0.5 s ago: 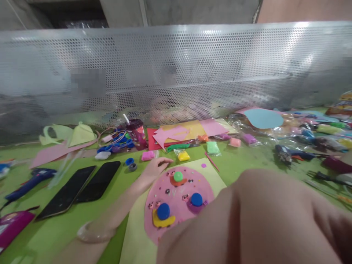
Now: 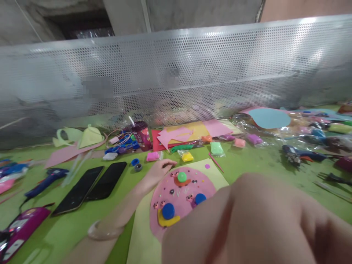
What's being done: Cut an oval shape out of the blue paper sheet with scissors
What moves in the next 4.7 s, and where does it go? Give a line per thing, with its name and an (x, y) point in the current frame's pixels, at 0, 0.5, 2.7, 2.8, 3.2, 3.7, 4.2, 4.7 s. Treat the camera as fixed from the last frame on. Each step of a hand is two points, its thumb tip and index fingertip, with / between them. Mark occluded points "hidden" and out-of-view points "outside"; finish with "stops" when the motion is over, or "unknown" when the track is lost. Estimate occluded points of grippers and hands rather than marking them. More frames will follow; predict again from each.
pale yellow sheet with pink snail artwork: (181, 203) (181, 203) (181, 203) (181, 203) (181, 203) (184, 205) (172, 193) (175, 197)
pink paper scraps: (175, 135) (175, 135) hidden hidden (221, 125) stops
left hand: (171, 164)/(177, 164) (171, 169)/(168, 170) (170, 167)/(170, 168) (169, 167)/(170, 168) (170, 167)/(169, 170) (165, 165)/(165, 169) (155, 158)/(155, 160) (159, 160)/(159, 161)

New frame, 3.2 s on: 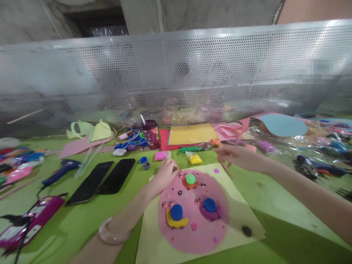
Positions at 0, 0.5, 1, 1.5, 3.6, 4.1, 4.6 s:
pale yellow sheet with pink snail artwork: (193, 210) (194, 210) (183, 197) (185, 201) hidden (127, 135) (129, 137)
left hand: (179, 169)/(178, 172) (175, 167)/(174, 170) (165, 159)/(165, 161) (168, 162)/(169, 162) unknown
right hand: (222, 155)/(215, 151) (221, 165)/(215, 154) (216, 180)/(209, 175) (217, 182)/(210, 171) (218, 169)/(206, 170) (216, 171)/(204, 168) (216, 175)/(206, 173)

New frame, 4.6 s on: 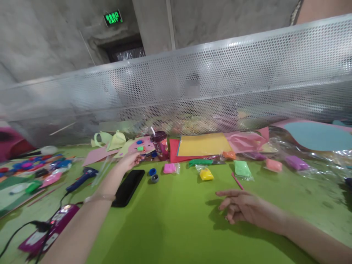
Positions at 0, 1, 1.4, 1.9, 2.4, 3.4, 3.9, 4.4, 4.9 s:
left hand: (139, 145)/(140, 146) (197, 155)/(197, 150) (196, 155)/(196, 151) (205, 155)/(205, 151) (205, 154)/(204, 151) (204, 150)/(205, 147) (207, 156)/(206, 150) stops
right hand: (230, 199)/(218, 195) (236, 214)/(224, 209) (238, 215)/(225, 209) (237, 214)/(226, 210) (222, 156)/(220, 153) unknown

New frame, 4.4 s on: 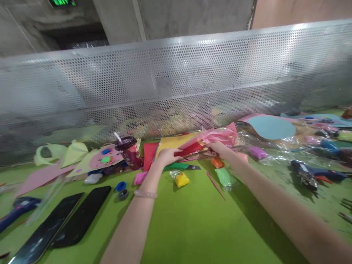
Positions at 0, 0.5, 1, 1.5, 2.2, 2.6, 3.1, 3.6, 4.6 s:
stack of colored paper with plastic sleeve: (180, 144) (180, 144) (179, 144) (179, 144) (179, 144) (182, 138) (190, 147) (188, 155) (187, 154)
left hand: (183, 158)/(182, 151) (183, 158)/(183, 151) (183, 158)/(182, 150) (184, 157)/(182, 151) (180, 157)/(183, 150) (178, 147)/(179, 142) (179, 160)/(182, 157) (196, 180)/(194, 176) (195, 181)/(195, 174)

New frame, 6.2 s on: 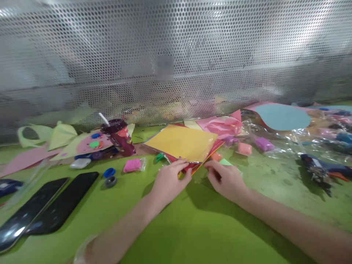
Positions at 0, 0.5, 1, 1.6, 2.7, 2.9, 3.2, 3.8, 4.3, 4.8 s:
stack of colored paper with plastic sleeve: (183, 142) (180, 152) (182, 154) (182, 153) (179, 154) (180, 154) (180, 154) (181, 154) stops
left hand: (189, 170)/(191, 164) (184, 169)/(182, 182) (194, 180)/(194, 178) (193, 182)/(193, 181) (191, 184)/(200, 171) (190, 184)/(199, 179) (197, 186)/(198, 178) (192, 183)/(195, 178) (192, 179)/(195, 176) (192, 179)/(196, 176)
right hand: (211, 170)/(205, 168) (212, 166)/(206, 155) (207, 177)/(208, 182) (206, 182)/(205, 192) (203, 177)/(202, 183) (203, 179)/(199, 184) (202, 180)/(199, 185) (203, 182)/(197, 186) (205, 181)/(200, 185) (205, 182)/(202, 188)

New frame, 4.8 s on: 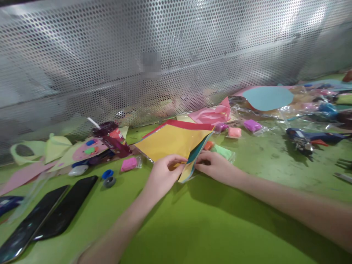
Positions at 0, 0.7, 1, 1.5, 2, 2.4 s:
left hand: (185, 165)/(188, 162) (186, 167)/(189, 163) (190, 172)/(186, 156) (183, 163)/(183, 156) (182, 166)/(188, 159) (184, 166)/(184, 153)
right hand: (197, 166)/(194, 171) (197, 166)/(193, 170) (197, 166)/(193, 168) (191, 162)/(190, 167) stops

